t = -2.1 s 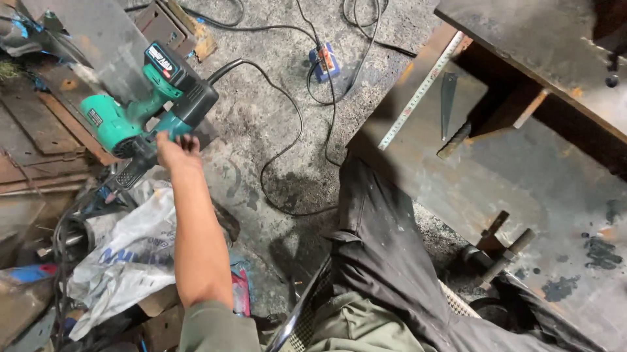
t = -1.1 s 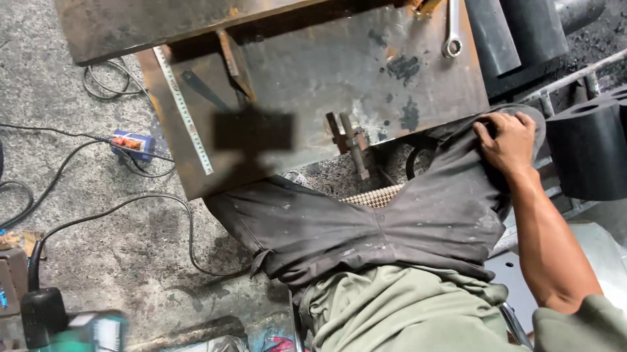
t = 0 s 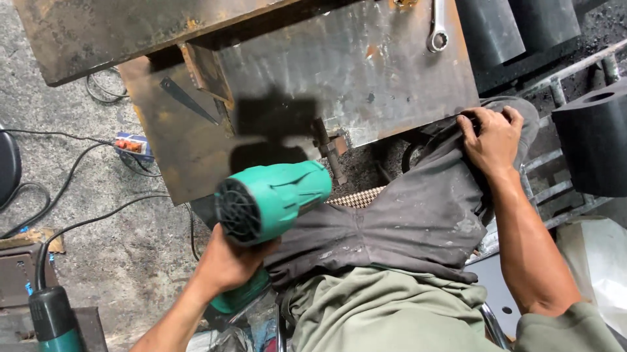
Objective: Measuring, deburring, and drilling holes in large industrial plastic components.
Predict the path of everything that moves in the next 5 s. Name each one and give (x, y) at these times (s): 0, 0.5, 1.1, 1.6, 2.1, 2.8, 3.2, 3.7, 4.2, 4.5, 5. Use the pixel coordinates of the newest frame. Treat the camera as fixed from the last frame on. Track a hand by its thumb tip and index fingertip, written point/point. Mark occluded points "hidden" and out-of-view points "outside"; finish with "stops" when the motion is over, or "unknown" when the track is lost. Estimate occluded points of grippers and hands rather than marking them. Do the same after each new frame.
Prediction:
green cordless blower: (269, 207) (208, 152) (160, 224) outside outside hidden hidden outside hidden hidden hidden
white measuring tape strip: (171, 106) (171, 106) (171, 106) (171, 106) (171, 106) (171, 106) (108, 112) (156, 107) (169, 143) stops
left hand: (276, 242)/(272, 221) (221, 185)/(209, 168) (213, 236)/(211, 236) outside outside/(25, 351) (166, 117)/(179, 119) (142, 125)/(142, 120) (171, 150)/(161, 148) (267, 159)/(256, 149) (348, 168)/(319, 156) (348, 164)/(340, 161)
right hand: (460, 117)/(467, 117) (459, 118)/(466, 116) (412, 124)/(413, 109) unknown

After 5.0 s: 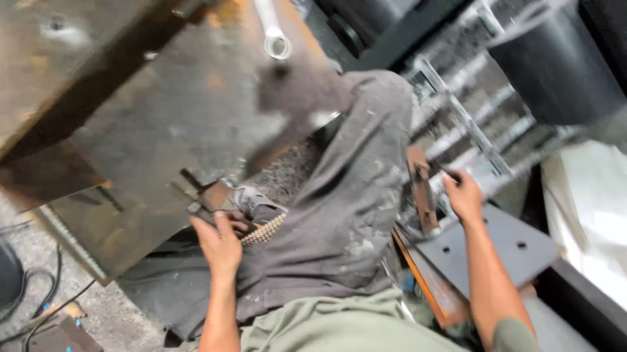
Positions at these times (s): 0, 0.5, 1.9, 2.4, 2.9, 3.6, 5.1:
black D-shaped plastic block: hidden hidden hidden outside (576, 72) (474, 133) (496, 121)
long steel clamp bolt: (201, 208) (192, 208) hidden hidden (160, 217) (176, 209) (161, 208)
left hand: (221, 212)/(216, 209) (219, 211)/(204, 202) unknown
right hand: (444, 176)/(448, 171) (426, 184)/(432, 179) outside outside (596, 125)/(574, 125) (477, 173)/(489, 182) (548, 186)/(522, 174)

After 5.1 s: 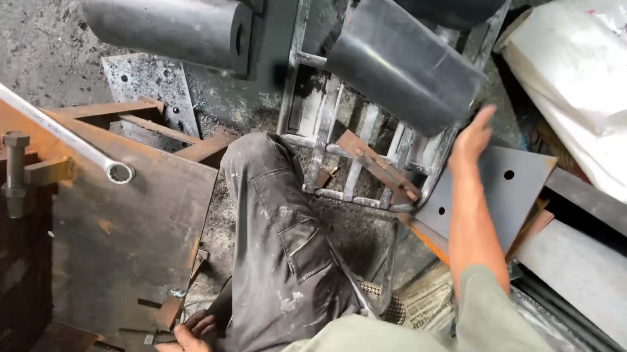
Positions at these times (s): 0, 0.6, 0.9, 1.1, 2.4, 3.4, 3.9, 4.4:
black D-shaped plastic block: (407, 66) (397, 65) (412, 52) (393, 89) (397, 107) (380, 91) (299, 131) (143, 338)
long steel clamp bolt: (149, 336) (158, 334) (163, 333) (162, 337) (167, 328) (184, 307) (172, 334) (172, 334)
left hand: (176, 324)/(169, 327) (183, 325)/(170, 319) (183, 327)/(167, 323) (184, 327)/(167, 322) (193, 314)/(213, 302) (200, 318)/(202, 317) outside outside
right hand: (493, 105)/(468, 100) (364, 66)/(374, 43) (324, 65)/(334, 41) (323, 127)/(330, 121) (306, 115)/(298, 96) (407, 96)/(432, 79) (297, 141)/(364, 109) (211, 220)/(241, 198)

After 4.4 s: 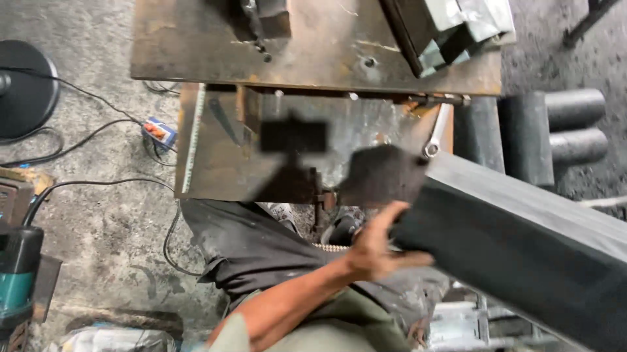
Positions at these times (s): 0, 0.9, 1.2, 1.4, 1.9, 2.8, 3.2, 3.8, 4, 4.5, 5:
black D-shaped plastic block: (519, 249) (317, 129) (317, 123) (316, 124) (316, 119) (315, 114) (299, 113) (313, 106) stops
welded square steel tube spacer: (441, 31) (441, 31) (441, 31) (441, 31) (441, 31) (414, 20) (394, 134) (326, 156) (302, 150) (287, 147) (315, 145)
left hand: (429, 262)/(419, 210) (267, 140)/(262, 131) (261, 124)/(251, 119) (258, 157)/(255, 151) (264, 138)/(273, 145) (266, 122)/(271, 123) (264, 123)/(263, 122) (303, 214)/(316, 218) (309, 219)/(315, 220) (306, 212)/(318, 216) (310, 219)/(325, 221)
right hand: (614, 275)/(596, 275) (378, 116)/(380, 115) (363, 143)/(372, 132) (353, 165)/(370, 143) (352, 151)/(371, 129) (404, 6)/outside (418, 184)/(448, 124) (354, 185)/(353, 134) (329, 178)/(324, 129) (309, 170)/(305, 136) (339, 169)/(375, 136)

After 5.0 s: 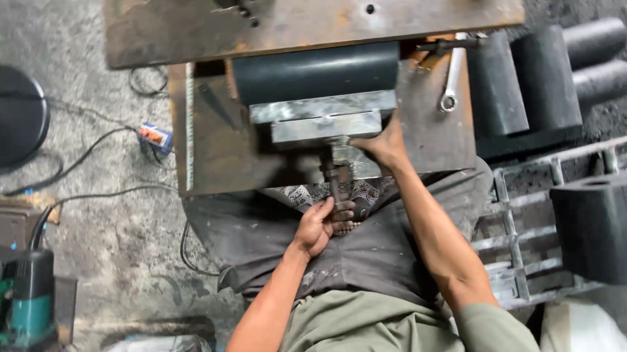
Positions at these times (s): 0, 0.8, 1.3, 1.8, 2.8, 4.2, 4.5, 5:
left hand: (330, 197)/(346, 197) (342, 200)/(338, 199) (351, 201)/(337, 198) (334, 199)/(344, 200) (345, 206)/(342, 203) (339, 187)/(338, 196) (336, 190)/(330, 195) (343, 195)/(335, 204)
right hand: (352, 139)/(387, 96) (351, 142)/(380, 100) (353, 140)/(384, 101) (354, 141)/(383, 107) (354, 142)/(398, 86) (349, 148)/(394, 94) (350, 147)/(398, 90) (399, 112)/(413, 79)

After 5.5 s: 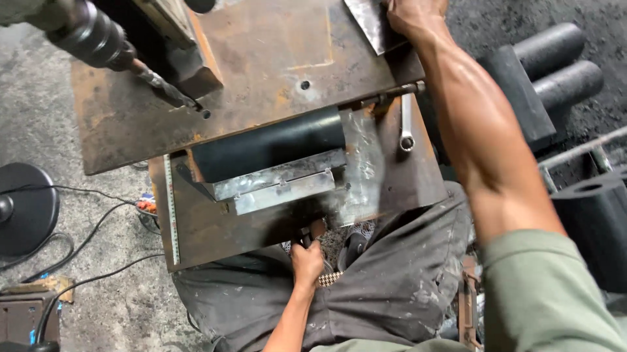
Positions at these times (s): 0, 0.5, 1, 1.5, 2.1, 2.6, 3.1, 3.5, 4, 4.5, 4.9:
steel plate with welded square tube: (379, 105) (377, 154) (358, 129) (351, 106) (347, 112) (349, 111) (349, 108) (357, 105) (371, 111) stops
long steel clamp bolt: (305, 233) (305, 235) hidden hidden hidden hidden hidden hidden (331, 235) stops
long steel clamp bolt: (394, 93) (394, 93) (394, 93) (404, 91) (398, 99) (397, 98) (396, 96) (397, 96) (385, 104) stops
left hand: (315, 243)/(308, 246) (316, 242)/(305, 239) (350, 182)/(333, 159) (359, 160)/(356, 134) (355, 159)/(354, 134) (354, 158)/(354, 134) (353, 156)/(353, 134) (356, 157)/(357, 133) (359, 157)/(362, 133) stops

